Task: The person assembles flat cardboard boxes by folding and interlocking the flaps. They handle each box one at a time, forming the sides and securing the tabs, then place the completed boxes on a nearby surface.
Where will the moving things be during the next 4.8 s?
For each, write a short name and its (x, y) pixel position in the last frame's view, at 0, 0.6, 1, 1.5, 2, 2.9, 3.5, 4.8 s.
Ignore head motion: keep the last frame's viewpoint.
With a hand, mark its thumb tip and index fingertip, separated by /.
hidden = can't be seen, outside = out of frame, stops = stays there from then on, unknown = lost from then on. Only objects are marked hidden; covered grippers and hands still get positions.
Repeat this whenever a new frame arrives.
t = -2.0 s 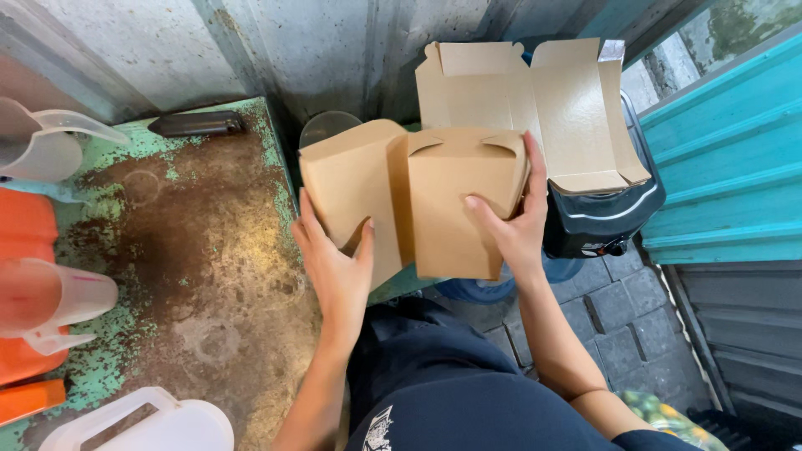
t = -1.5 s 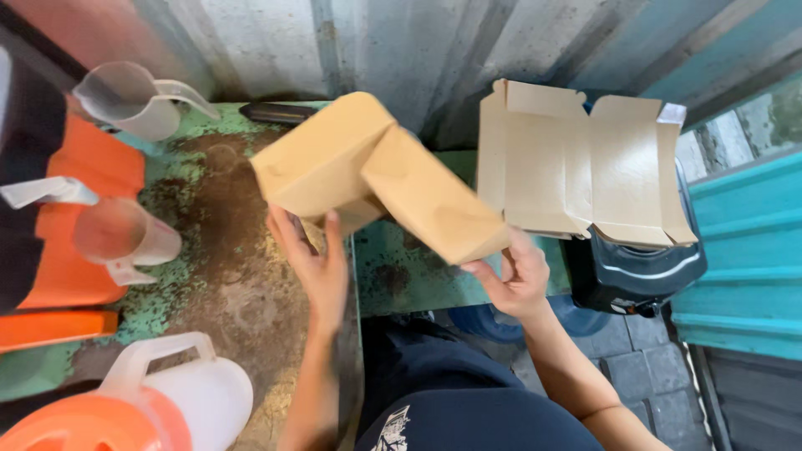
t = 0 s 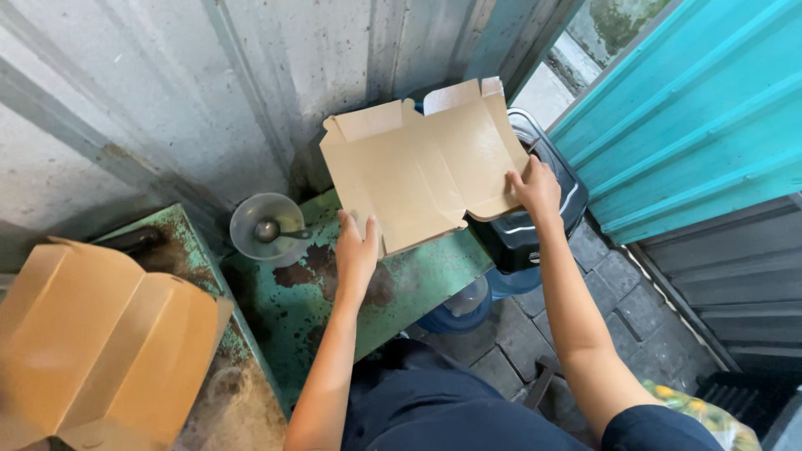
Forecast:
brown cardboard clamshell box blank: (429, 169) (427, 164) (430, 156) (430, 123) (435, 158) (439, 250) (398, 331) (396, 323)
left hand: (373, 215)/(342, 207) (377, 219)/(359, 200) (376, 222)/(353, 198) (373, 214)/(325, 193) (461, 257)/(460, 234) (320, 226)/(328, 218) (344, 285)/(346, 266) (340, 280)/(349, 273)
right hand: (506, 162)/(531, 141) (517, 171)/(520, 153) (519, 161)/(514, 153) (564, 141)/(554, 127) (549, 145)/(539, 136) (532, 291)/(522, 269) (390, 258)/(379, 292) (353, 275)/(360, 276)

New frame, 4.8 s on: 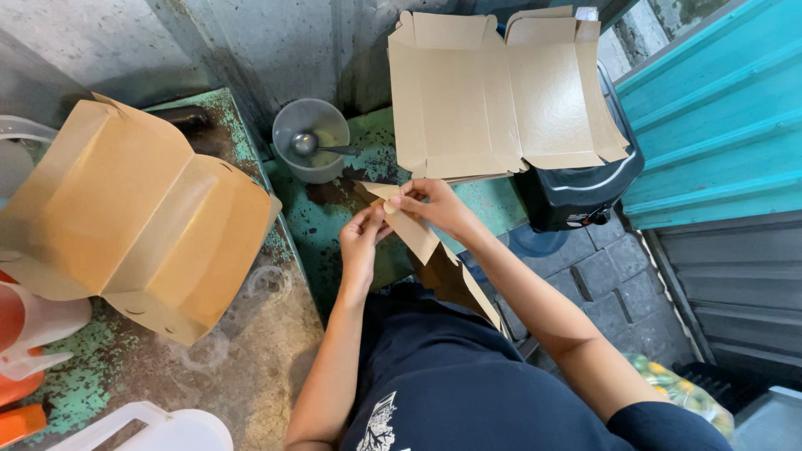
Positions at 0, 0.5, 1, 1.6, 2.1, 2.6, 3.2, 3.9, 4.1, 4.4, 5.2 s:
brown cardboard clamshell box blank: (432, 257) (425, 254) (420, 254) (424, 255) (422, 258) (424, 256) (408, 249) (405, 250) (407, 249) (404, 244) (401, 229)
left hand: (378, 205)/(386, 200) (379, 211)/(392, 211) (374, 209)/(389, 213) (379, 212)/(377, 222) (374, 210)/(367, 206) (392, 223)/(396, 215) (405, 238)/(409, 223) (409, 238)/(410, 222) (413, 239)/(413, 224) (415, 239)/(415, 223) (348, 203)/(358, 190)
right hand: (393, 202)/(399, 205) (391, 195)/(401, 191) (390, 196)/(402, 193) (391, 208)/(398, 202) (395, 208)/(404, 208) (430, 249)/(426, 242) (427, 223)/(428, 219) (428, 222)/(429, 214) (435, 223)/(436, 217) (425, 225)/(433, 217) (444, 263)/(446, 245)

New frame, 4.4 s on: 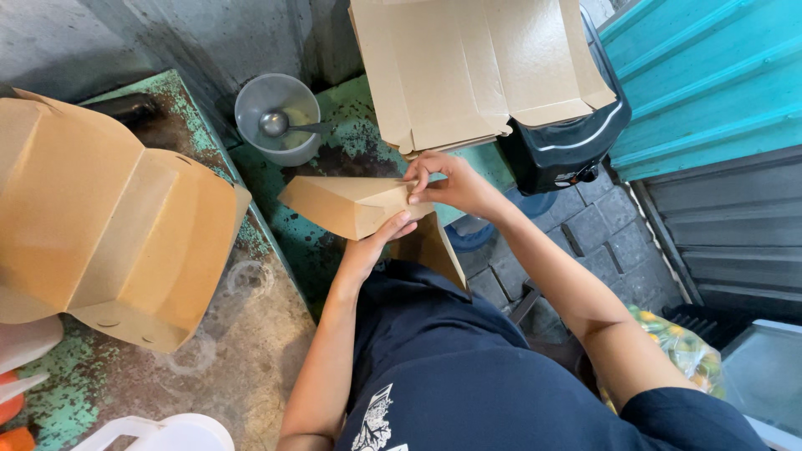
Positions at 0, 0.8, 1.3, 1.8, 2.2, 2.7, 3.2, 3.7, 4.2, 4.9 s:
brown cardboard clamshell box blank: (388, 220) (384, 205) (372, 199) (379, 186) (391, 192) (383, 199) (378, 195) (367, 192) (379, 193) (370, 198)
left hand: (400, 215)/(399, 198) (325, 183)/(336, 168) (331, 195)/(352, 199) (406, 234)/(412, 206) (435, 229)/(437, 219) (432, 235)/(431, 228) (428, 236)/(427, 228) (426, 238)/(425, 231) (414, 227)/(407, 221) (399, 218)/(397, 221)
right hand: (409, 199)/(416, 190) (433, 236)/(432, 218) (425, 198)/(415, 188) (420, 228)/(417, 230) (456, 252)/(457, 250) (450, 236)/(458, 237) (444, 237)/(453, 236) (436, 243)/(445, 235) (424, 205)/(421, 209) (415, 210)/(417, 215)

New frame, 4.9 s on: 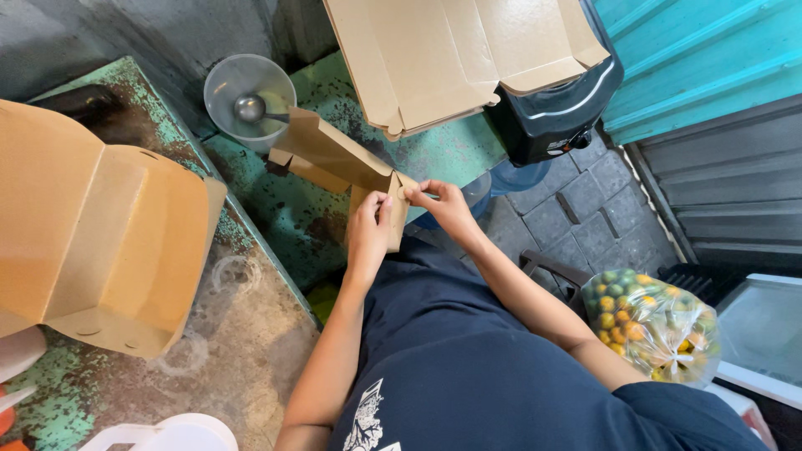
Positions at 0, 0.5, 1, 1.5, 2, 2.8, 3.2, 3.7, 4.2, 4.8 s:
brown cardboard clamshell box blank: (357, 179) (361, 184) (364, 190) (367, 192) (366, 198) (379, 239) (388, 235) (410, 224) (412, 228) (404, 234)
left hand: (389, 198)/(387, 201) (391, 198)/(386, 201) (398, 201)/(390, 195) (401, 202)/(394, 185) (398, 202)/(394, 198) (391, 274)/(385, 262) (388, 257)/(397, 229) (395, 207)/(394, 204) (407, 216)/(396, 184) (402, 210)/(398, 214)
right hand: (404, 189)/(407, 193) (403, 194)/(408, 201) (410, 185)/(406, 189) (410, 193)/(410, 196) (404, 199)/(421, 197) (381, 163)/(365, 148) (426, 178)/(428, 184) (431, 190)/(431, 195) (424, 193)/(408, 181) (409, 204)/(398, 182)

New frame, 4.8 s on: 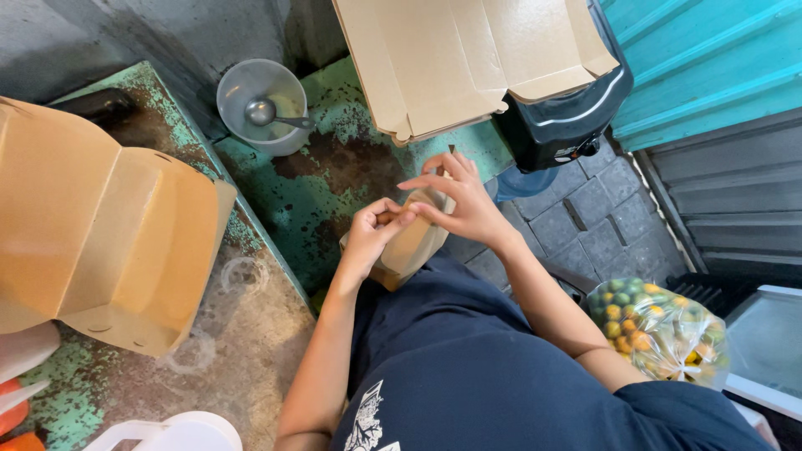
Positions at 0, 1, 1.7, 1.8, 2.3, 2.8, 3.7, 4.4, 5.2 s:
brown cardboard clamshell box blank: (411, 238) (376, 237) (380, 198) (378, 199) (371, 205) (368, 207) (365, 212) (363, 212) (367, 207)
left hand: (409, 214)/(406, 218) (389, 219)/(389, 200) (406, 202)/(398, 200) (405, 200)/(397, 199) (410, 201)/(407, 205) (413, 201)/(411, 199) (415, 203)/(412, 199) (413, 207)/(413, 204) (419, 210)/(415, 198)
right hand: (417, 208)/(406, 186) (424, 233)/(424, 227) (437, 190)/(437, 184) (436, 188)/(435, 184) (426, 190)/(425, 183) (428, 192)/(426, 185) (426, 194)/(427, 189) (425, 197)/(426, 191) (421, 203)/(419, 192)

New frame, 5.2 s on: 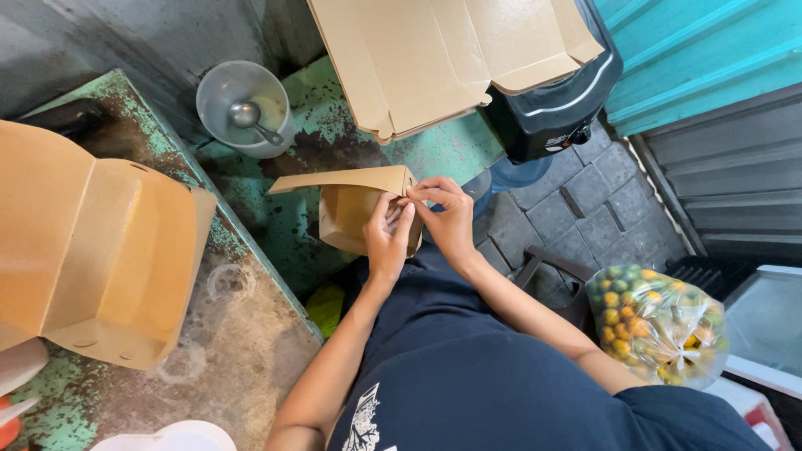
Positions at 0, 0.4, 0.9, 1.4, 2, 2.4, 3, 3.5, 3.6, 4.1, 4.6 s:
brown cardboard clamshell box blank: (357, 205) (374, 203) (357, 224) (367, 190) (349, 181) (348, 195) (356, 181) (359, 175) (363, 168) (371, 171) (371, 173)
left hand: (409, 206)/(406, 194) (382, 197)/(385, 209) (322, 191)/(328, 187) (326, 185)/(325, 175) (316, 200)/(332, 215) (360, 188)/(373, 197) (378, 199)/(375, 193) (394, 200)/(394, 190) (411, 208)/(404, 187) (408, 210)/(411, 203) (405, 211)/(407, 201)
right hand: (411, 199)/(409, 188) (403, 222)/(406, 177) (406, 237)/(385, 213) (428, 215)/(428, 185) (391, 190)/(373, 173) (386, 217)/(386, 214) (406, 221)/(398, 214) (415, 204)/(416, 202) (415, 193)/(418, 183) (414, 186)/(417, 179) (416, 187)/(422, 185)

